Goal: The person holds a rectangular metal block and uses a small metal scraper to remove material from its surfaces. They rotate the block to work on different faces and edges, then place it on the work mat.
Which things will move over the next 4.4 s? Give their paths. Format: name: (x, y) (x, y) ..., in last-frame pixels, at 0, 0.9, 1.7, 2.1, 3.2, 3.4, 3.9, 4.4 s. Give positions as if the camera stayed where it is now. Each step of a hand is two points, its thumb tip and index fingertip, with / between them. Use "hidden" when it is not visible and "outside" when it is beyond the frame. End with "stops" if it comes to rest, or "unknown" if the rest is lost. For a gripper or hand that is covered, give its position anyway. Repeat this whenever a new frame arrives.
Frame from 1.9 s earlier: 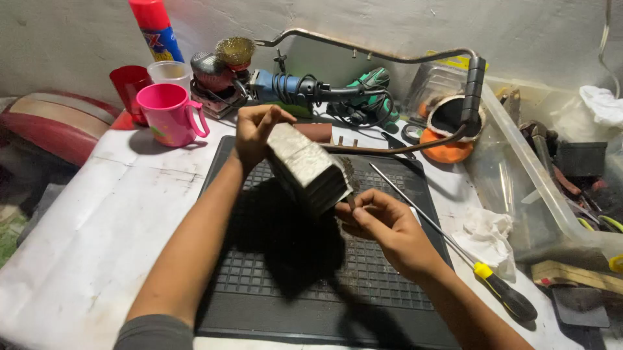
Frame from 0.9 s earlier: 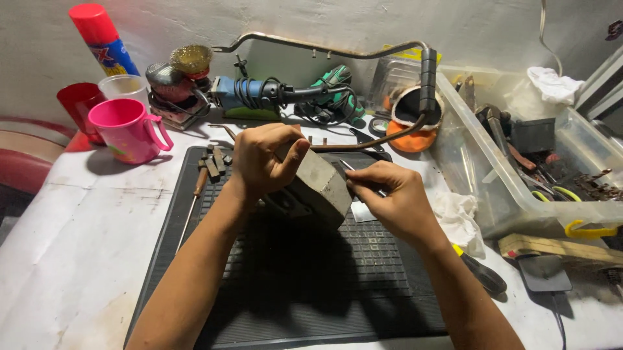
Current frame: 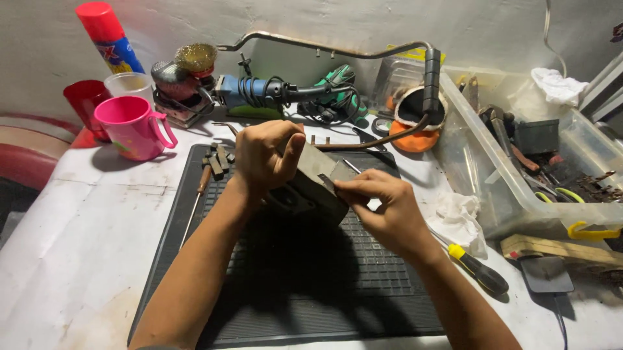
small flat metal scraper blade: (334, 185) (339, 172) (332, 180) (346, 171) (343, 169) (342, 168) (339, 188) (334, 191)
right hand: (347, 198)/(332, 183) (350, 188)/(336, 172) (347, 196)/(333, 179) (357, 188)/(345, 173) (354, 182)/(343, 168) (352, 183)/(340, 169) (354, 193)/(341, 189) (352, 196)/(336, 196)

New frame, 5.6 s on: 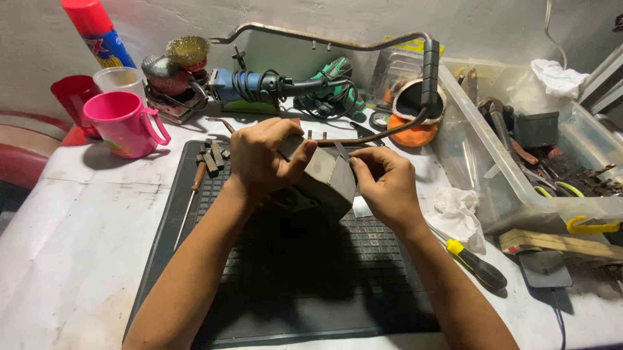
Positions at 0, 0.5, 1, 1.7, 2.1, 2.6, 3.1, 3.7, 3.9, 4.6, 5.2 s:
gray finned metal block: (313, 181) (305, 176) (304, 176) (308, 182) (308, 185) (307, 187) (303, 173) (315, 174) (315, 181) (315, 175) (316, 175)
small flat metal scraper blade: (346, 157) (341, 189) (334, 185) (340, 199) (335, 207) (347, 196) (363, 176) (341, 171) (338, 174) (335, 182) (327, 181)
left hand: (316, 141)/(301, 137) (297, 130)/(291, 134) (294, 126)/(292, 133) (297, 135)/(301, 135) (300, 140)/(304, 139) (304, 147)/(305, 142) (297, 94)/(307, 121) (318, 93)/(332, 123) (323, 113)/(323, 105) (324, 131)/(328, 108) (319, 127)/(324, 110)
right hand: (353, 161)/(346, 156) (355, 193)/(343, 192) (354, 205)/(340, 184) (354, 203)/(350, 214) (346, 213)/(346, 225) (364, 199)/(362, 210) (379, 187)/(368, 185) (354, 180)/(357, 173) (348, 187)/(342, 178) (353, 197)/(340, 183) (348, 197)/(332, 184)

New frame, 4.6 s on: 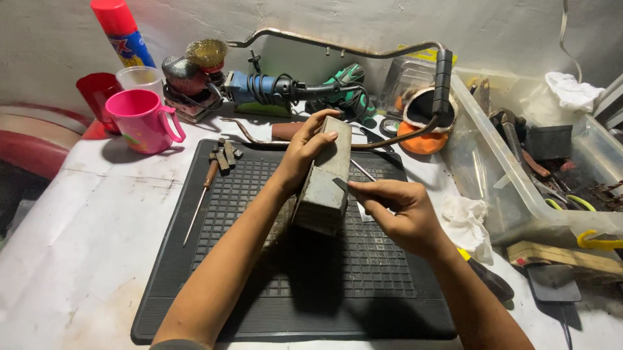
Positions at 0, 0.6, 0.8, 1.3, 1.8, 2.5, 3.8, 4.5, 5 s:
small flat metal scraper blade: (344, 185) (337, 183) (335, 185) (339, 183) (336, 184) (335, 191) (323, 206) (341, 187) (338, 188)
left hand: (335, 135)/(340, 112) (331, 131)/(336, 114) (332, 131)/(337, 113) (332, 134)/(339, 115) (331, 131)/(338, 113) (324, 126)/(327, 111) (327, 126)/(331, 112) (329, 127)/(334, 112) (332, 130)/(337, 112)
right hand: (362, 201)/(349, 186) (356, 200)/(341, 186) (357, 202)/(340, 186) (359, 196)/(346, 185) (355, 196)/(340, 184) (359, 203)/(342, 189) (345, 219)/(325, 214) (367, 186)/(348, 188) (357, 178)/(346, 185)

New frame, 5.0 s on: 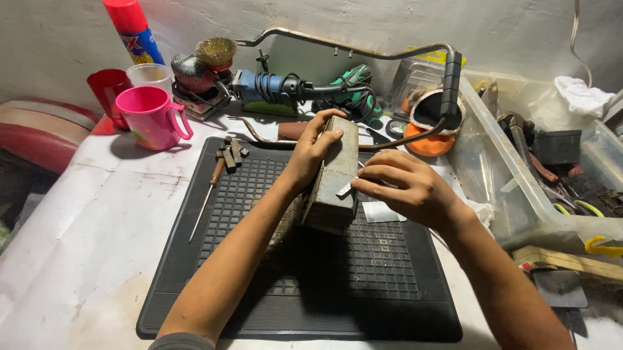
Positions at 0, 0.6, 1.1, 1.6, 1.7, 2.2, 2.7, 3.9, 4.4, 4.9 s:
gray finned metal block: (332, 176) (335, 181) (330, 176) (338, 182) (339, 183) (334, 179) (343, 182) (345, 184) (350, 185) (359, 190)
small flat metal scraper blade: (347, 189) (345, 190) (369, 178) (372, 176) (371, 175) (374, 180) (381, 178) (381, 186) (381, 179) (381, 203)
left hand: (341, 131)/(346, 113) (348, 134)/(353, 114) (320, 131)/(306, 120) (347, 151)/(318, 129) (346, 152)/(316, 129) (332, 145)/(304, 129) (343, 151)/(312, 132) (345, 154)/(316, 136) (350, 157)/(321, 136) (367, 168)/(338, 146)
right hand: (365, 179)/(354, 186) (360, 179)/(351, 183) (378, 183)/(368, 168) (378, 185)/(371, 174) (380, 192)/(371, 173) (378, 201)/(376, 181) (389, 191)/(386, 179) (387, 194)/(384, 183) (391, 187)/(385, 178) (399, 213)/(393, 215)

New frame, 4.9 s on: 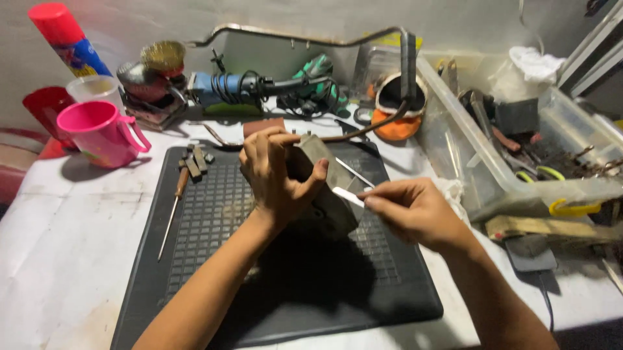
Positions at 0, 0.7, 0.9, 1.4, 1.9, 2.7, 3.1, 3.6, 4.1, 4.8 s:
gray finned metal block: (323, 187) (303, 178) (303, 178) (301, 179) (299, 180) (301, 180) (303, 182) (300, 177) (284, 175) (296, 175)
small flat metal scraper blade: (349, 196) (337, 176) (333, 176) (339, 183) (338, 181) (334, 172) (323, 179) (331, 172) (340, 164) (308, 168)
left hand: (328, 164)/(296, 144) (289, 148)/(264, 132) (286, 148)/(263, 132) (284, 146)/(264, 130) (282, 144)/(263, 129) (288, 146)/(267, 131) (292, 146)/(271, 131) (286, 143)/(265, 128) (263, 126)/(266, 115) (288, 127)/(297, 117)
right hand: (366, 204)/(361, 206) (344, 181)/(339, 175) (339, 182)/(334, 177) (346, 190)/(339, 181) (341, 185)/(336, 175) (336, 183)/(330, 172) (334, 192)/(327, 182) (340, 185)/(332, 176) (348, 169)/(339, 154) (328, 181)/(317, 169)

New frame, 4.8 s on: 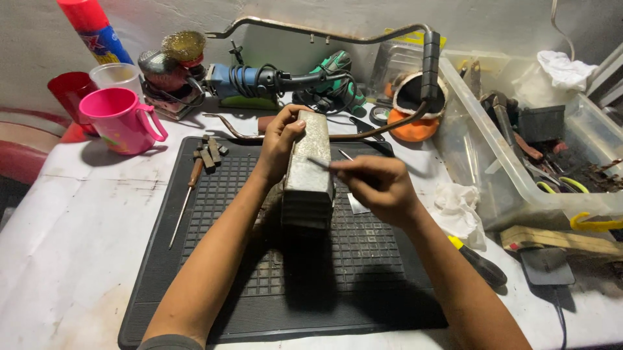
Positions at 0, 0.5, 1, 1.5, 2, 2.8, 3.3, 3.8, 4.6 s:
gray finned metal block: (309, 170) (309, 169) (310, 170) (311, 168) (310, 167) (301, 165) (300, 172) (293, 170) (291, 169)
small flat metal scraper blade: (322, 163) (321, 158) (320, 157) (344, 144) (339, 169) (356, 136) (318, 138) (303, 118) (296, 121)
left hand: (304, 121)/(313, 112) (306, 119)/(314, 110) (305, 119)/(312, 110) (307, 120)/(316, 109) (308, 112)/(311, 107) (323, 192)/(291, 134) (290, 179)/(290, 112) (295, 167)/(280, 109) (292, 171)/(279, 112)
right hand: (341, 178)/(331, 165) (345, 174)/(333, 163) (345, 168)/(332, 157) (360, 153)/(351, 144) (338, 165)/(334, 149) (357, 144)/(357, 139) (326, 152)/(322, 143) (311, 130)/(304, 120) (309, 139)/(298, 123)

